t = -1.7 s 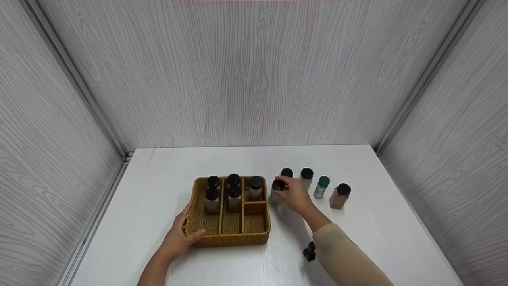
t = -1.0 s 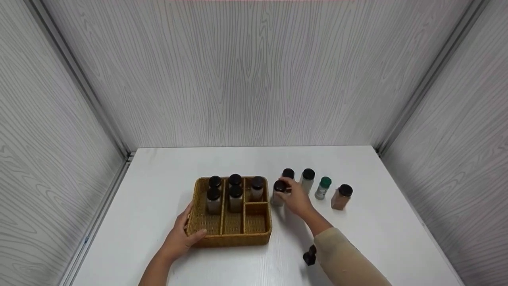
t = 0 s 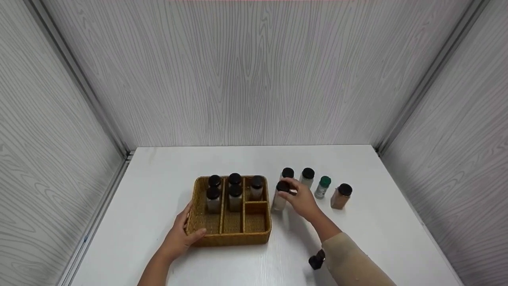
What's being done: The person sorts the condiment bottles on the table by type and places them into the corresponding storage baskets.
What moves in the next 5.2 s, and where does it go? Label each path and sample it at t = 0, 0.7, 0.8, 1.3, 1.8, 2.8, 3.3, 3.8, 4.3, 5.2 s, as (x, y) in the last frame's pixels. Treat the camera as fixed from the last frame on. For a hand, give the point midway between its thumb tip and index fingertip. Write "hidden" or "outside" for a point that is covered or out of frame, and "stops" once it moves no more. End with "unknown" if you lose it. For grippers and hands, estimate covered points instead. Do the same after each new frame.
black-capped bottle of pale seasoning: (280, 196) (279, 193) (277, 193) (266, 196) (252, 200) (236, 207) (236, 206) (235, 209) stops
right hand: (276, 183) (274, 179) (272, 179) (260, 181) (246, 185) (230, 194) stops

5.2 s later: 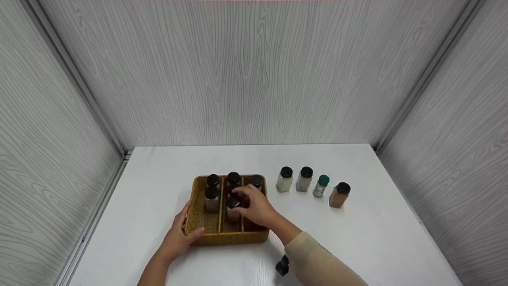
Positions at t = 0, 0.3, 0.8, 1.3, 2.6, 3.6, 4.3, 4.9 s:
right hand: (229, 196) (239, 192) (263, 187) (291, 190) (334, 179) stops

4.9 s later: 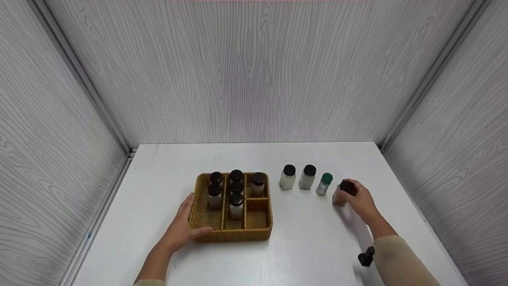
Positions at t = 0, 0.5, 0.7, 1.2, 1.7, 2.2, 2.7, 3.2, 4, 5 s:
black-capped bottle of reddish-brown spice: (343, 194) (343, 194) (342, 195) (339, 194) (335, 192) (326, 193) (314, 194) (300, 199) (282, 200) (246, 200)
right hand: (337, 181) (338, 184) (338, 183) (337, 180) (330, 178) (321, 179) (310, 179) (293, 186) (276, 186) (239, 185)

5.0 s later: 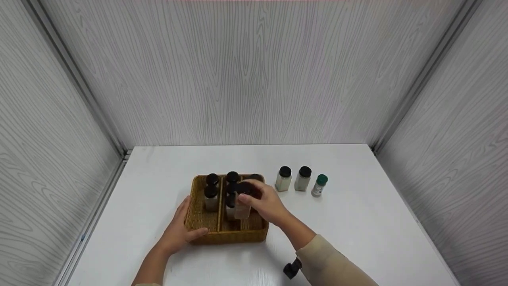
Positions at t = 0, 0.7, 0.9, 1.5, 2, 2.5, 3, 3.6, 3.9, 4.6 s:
black-capped bottle of reddish-brown spice: (243, 201) (222, 198) (218, 199) (213, 200) (211, 201) (212, 204) (211, 207) stops
right hand: (236, 186) (214, 187) (209, 187) (204, 189) (202, 190) (204, 192) (205, 197) stops

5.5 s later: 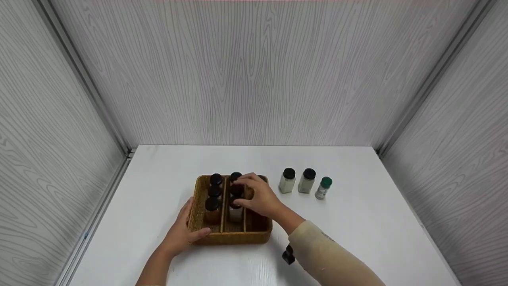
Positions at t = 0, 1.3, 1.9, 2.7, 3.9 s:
right hand: (231, 188) (281, 168) (283, 169) (283, 170) (288, 174)

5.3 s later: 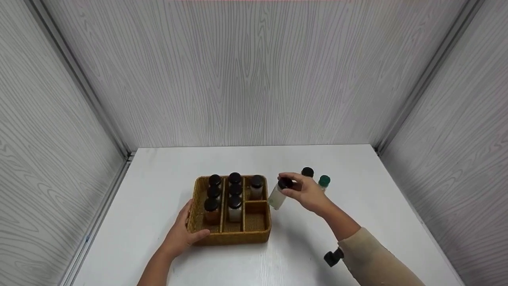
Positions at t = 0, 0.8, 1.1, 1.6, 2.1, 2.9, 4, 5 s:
black-capped bottle of white seasoning: (279, 193) (267, 201) (259, 203) (246, 209) (223, 213) (212, 217) (211, 222) (210, 222)
right hand: (276, 180) (262, 189) (254, 193) (240, 199) (218, 202) (206, 208) (205, 217) (206, 215)

